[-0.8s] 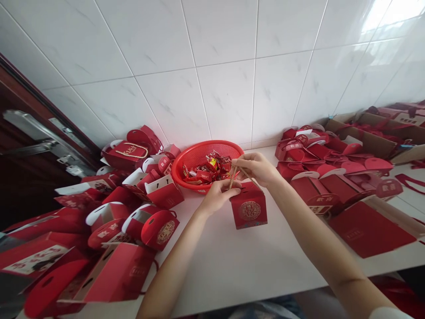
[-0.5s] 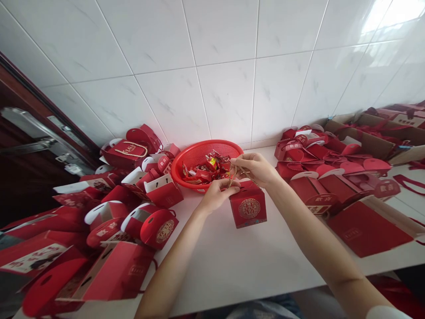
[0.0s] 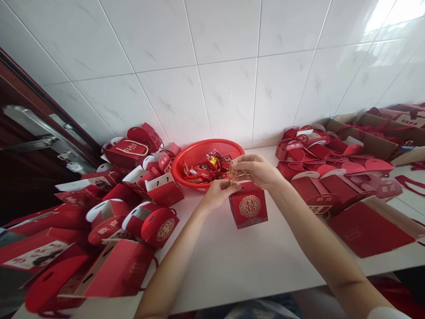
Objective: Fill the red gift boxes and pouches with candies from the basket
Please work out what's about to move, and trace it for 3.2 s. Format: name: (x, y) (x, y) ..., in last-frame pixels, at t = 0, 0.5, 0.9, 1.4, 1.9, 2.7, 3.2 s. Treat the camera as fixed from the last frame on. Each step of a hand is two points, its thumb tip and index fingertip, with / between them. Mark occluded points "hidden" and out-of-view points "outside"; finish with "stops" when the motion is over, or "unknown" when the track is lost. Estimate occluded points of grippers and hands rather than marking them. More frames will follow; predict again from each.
small red gift box with gold emblem and cord handle: (248, 205) (247, 203) (249, 197) (251, 195) (251, 200) (270, 172) (368, 134)
left hand: (245, 185)/(242, 190) (246, 186)/(240, 191) (253, 190)/(245, 188) (246, 194)/(246, 181) (245, 189)/(249, 192) (307, 273)/(293, 273) outside
right hand: (230, 168)/(234, 167) (234, 170)/(234, 167) (244, 174)/(245, 173) (255, 173)/(251, 174) (248, 181)/(252, 182) (273, 139)/(277, 144) (385, 94)/(390, 99)

